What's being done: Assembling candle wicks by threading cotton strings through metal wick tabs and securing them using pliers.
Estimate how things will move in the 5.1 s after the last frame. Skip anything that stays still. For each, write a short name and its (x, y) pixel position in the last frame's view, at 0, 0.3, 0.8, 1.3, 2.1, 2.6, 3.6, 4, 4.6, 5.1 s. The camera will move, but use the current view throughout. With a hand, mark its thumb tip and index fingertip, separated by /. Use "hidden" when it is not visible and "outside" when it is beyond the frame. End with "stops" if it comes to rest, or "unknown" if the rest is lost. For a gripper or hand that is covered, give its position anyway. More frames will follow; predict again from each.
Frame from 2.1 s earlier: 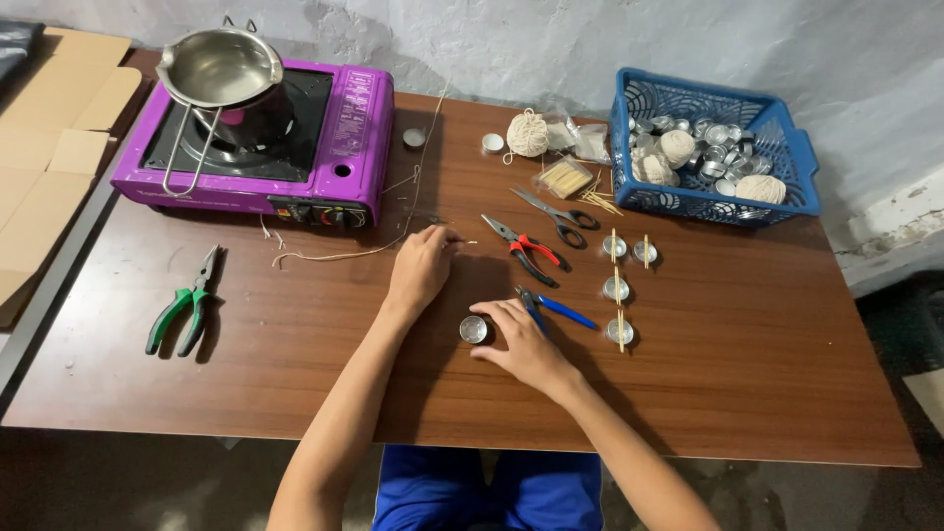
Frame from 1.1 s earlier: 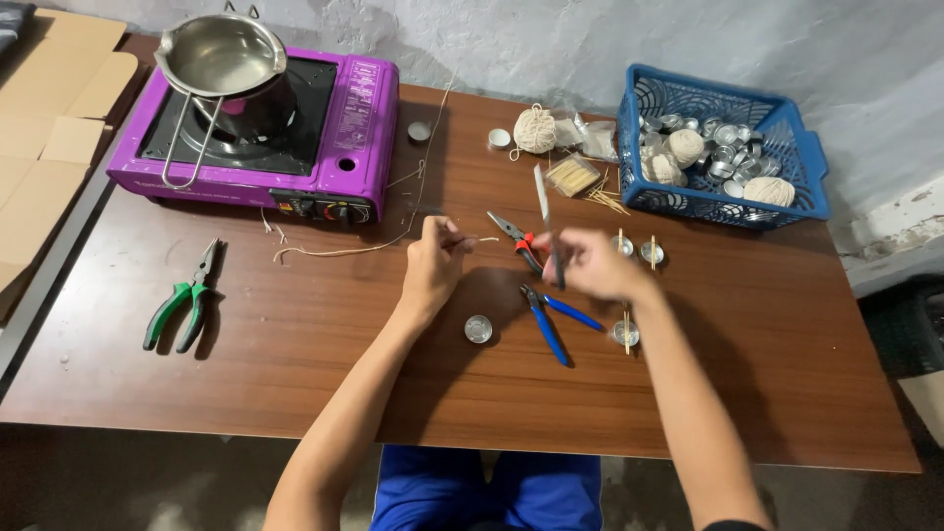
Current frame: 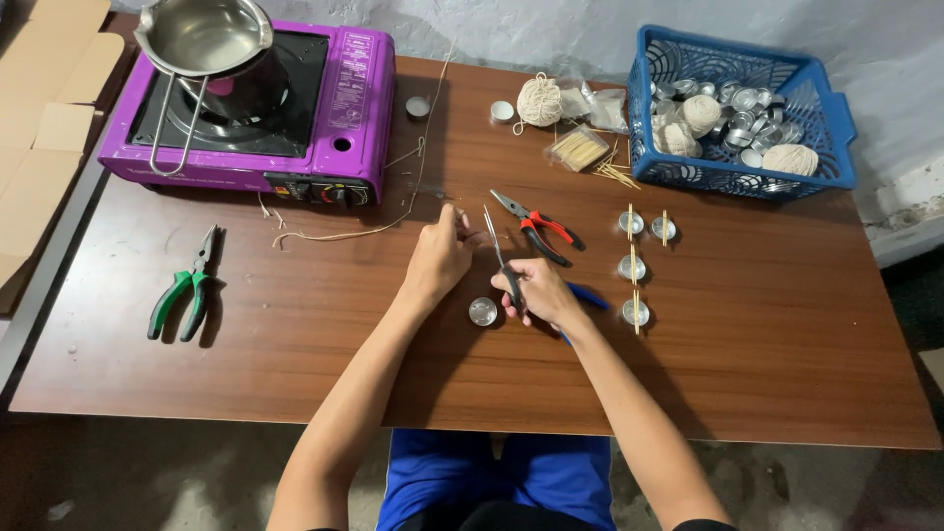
black-handled scissors: (500, 260) (515, 259) (565, 202) (553, 194) stops
right hand: (491, 283)/(495, 289) (504, 281)/(508, 287) (584, 224)/(576, 205) (566, 175)/(559, 172) (561, 160)/(554, 153) (555, 157)/(552, 155) (544, 162)/(546, 154) (533, 187)/(534, 183) (557, 165)/(550, 156) (551, 158)/(551, 159)

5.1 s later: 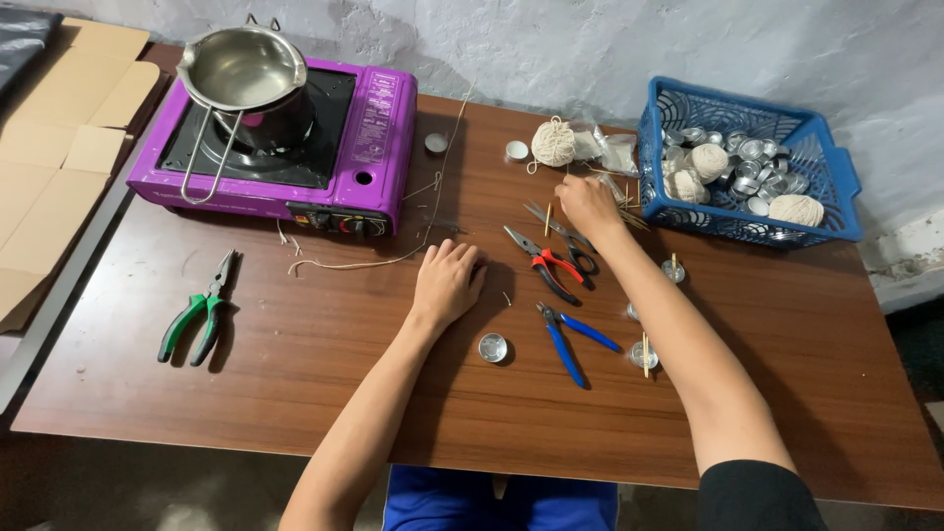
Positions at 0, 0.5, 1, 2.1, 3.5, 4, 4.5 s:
small coil of thin wire: (447, 226) (447, 226) (447, 226) (447, 226) hidden (462, 230) (474, 236)
wooden toothpick: (547, 220) (547, 220) (547, 220) (547, 220) (503, 319) (507, 327) (507, 327)
wooden toothpick: hidden hidden hidden (547, 222) (513, 324) (514, 338) (514, 338)
left hand: (483, 273)/(477, 265) (483, 273)/(477, 265) (484, 272)/(476, 266) (484, 273)/(482, 264) (447, 241)/(450, 215) (464, 232)/(462, 232) (483, 243)/(473, 237)
right hand: (563, 198)/(562, 198) (561, 204)/(562, 199) (565, 206)/(568, 206) (550, 212)/(556, 207) (505, 319)/(500, 317) (562, 312)/(576, 299) (566, 348)/(579, 309)

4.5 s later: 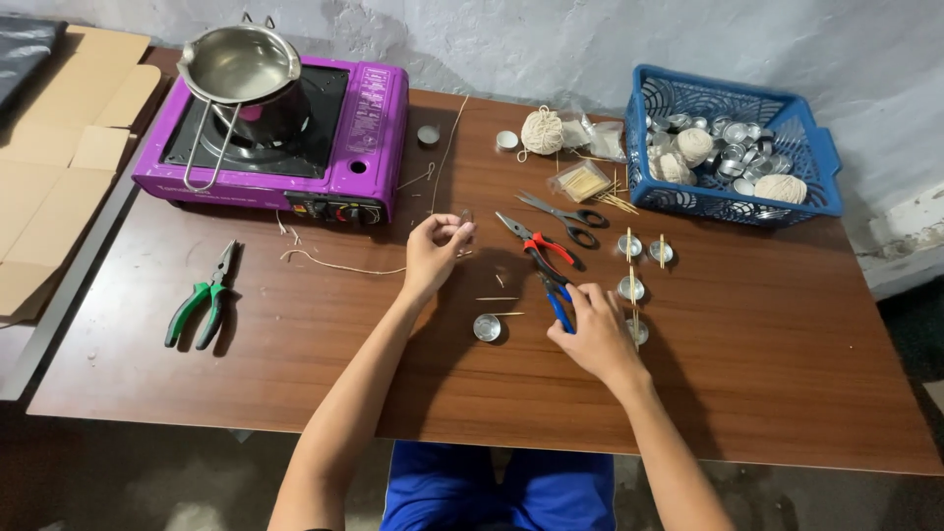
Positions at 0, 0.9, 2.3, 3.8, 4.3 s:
blue-handled wire cutters: (562, 301) (517, 288) (512, 287) (512, 288) (524, 276)
small coil of thin wire: (465, 221) (492, 240) (493, 243) (492, 248) (496, 252)
left hand: (474, 227)/(464, 222) (496, 241)/(491, 235) (496, 244)/(487, 240) (492, 252)/(491, 253) (495, 257)/(498, 249)
right hand: (557, 327)/(568, 290) (523, 264)/(492, 284) (513, 257)/(488, 280) (509, 268)/(498, 294) (515, 273)/(527, 287)

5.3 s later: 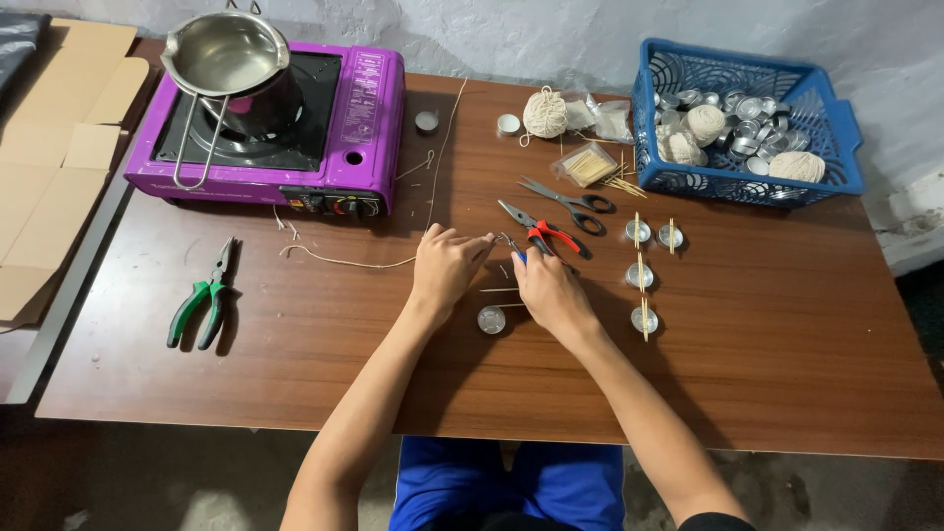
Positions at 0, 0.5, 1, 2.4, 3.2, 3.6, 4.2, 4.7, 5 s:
blue-handled wire cutters: (525, 263) (530, 256) (540, 282) (562, 325) stops
small coil of thin wire: (487, 242) (475, 242) (467, 235) hidden hidden hidden (464, 236) stops
left hand: (488, 249)/(486, 251) (479, 235)/(474, 248) (461, 237)/(456, 226) (497, 268)/(493, 262) (499, 267)/(494, 261) (517, 269)/(512, 258) (559, 279)/(549, 264) (558, 282)/(543, 266) (549, 268)/(547, 260)
right hand: (512, 259)/(528, 273) (516, 256)/(538, 258) (530, 289)/(552, 285) (563, 282)/(564, 280) (572, 281)/(570, 278) (570, 280)/(568, 277) (572, 284)/(568, 273) (565, 279)/(565, 273) (562, 277)/(566, 270)

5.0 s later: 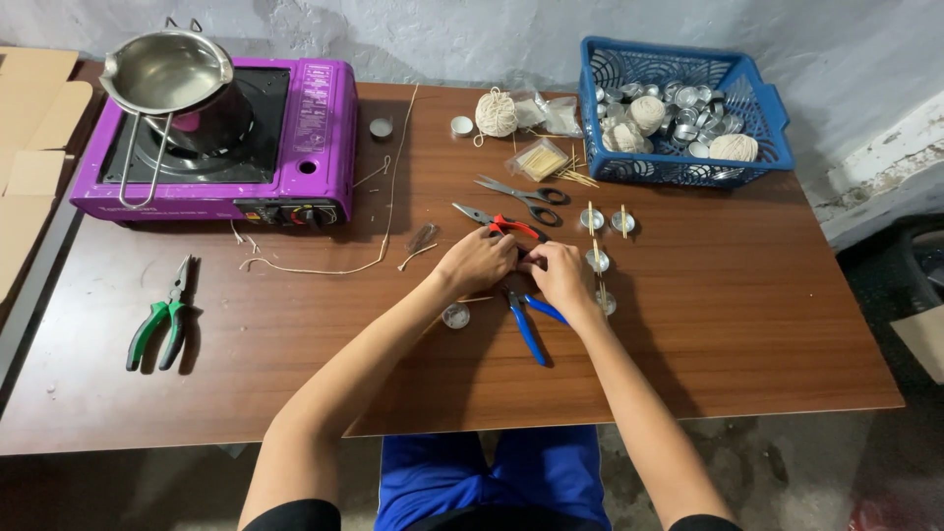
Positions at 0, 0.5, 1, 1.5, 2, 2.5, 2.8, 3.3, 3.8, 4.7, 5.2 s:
wooden toothpick: (464, 285) (464, 285) (465, 292) (468, 290) (471, 271) (476, 263) (470, 256) stops
wooden toothpick: (474, 299) (474, 299) (469, 295) (469, 293) (472, 274) (477, 265) (471, 259) stops
left hand: (511, 262)/(509, 254) (460, 241)/(466, 232) (443, 237)/(446, 238) (450, 247)/(452, 248) (449, 245)/(453, 239) (470, 258)/(469, 249) (472, 255)/(469, 249) (469, 254)/(467, 245) (469, 262)/(468, 249) (473, 256)/(472, 257) (473, 256)/(472, 252)
right hand: (523, 269)/(526, 262) (498, 261)/(498, 254) (480, 295)/(486, 289) (483, 307)/(490, 297) (475, 291)/(487, 280) (473, 275)/(477, 268) (471, 264)/(470, 247) (473, 263)/(469, 252) (475, 262)/(472, 249) (480, 264)/(472, 266) (483, 258)/(471, 263)

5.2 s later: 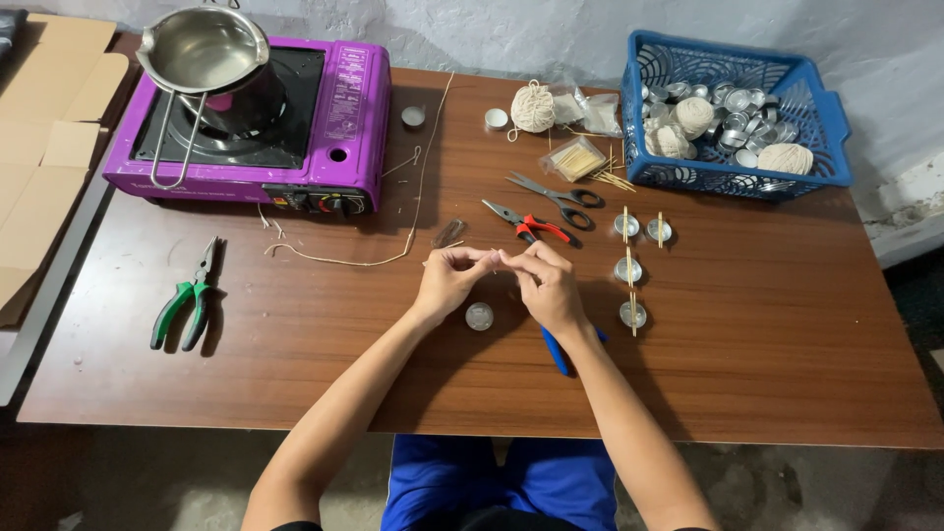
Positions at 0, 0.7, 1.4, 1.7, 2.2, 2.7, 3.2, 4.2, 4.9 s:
left hand: (504, 256)/(502, 252) (506, 259)/(502, 254) (501, 262)/(497, 257) (501, 265)/(498, 260) (506, 267)/(498, 261) (497, 266)/(484, 267) (498, 261)/(495, 257) (493, 265)/(501, 266) (506, 260)/(504, 257)

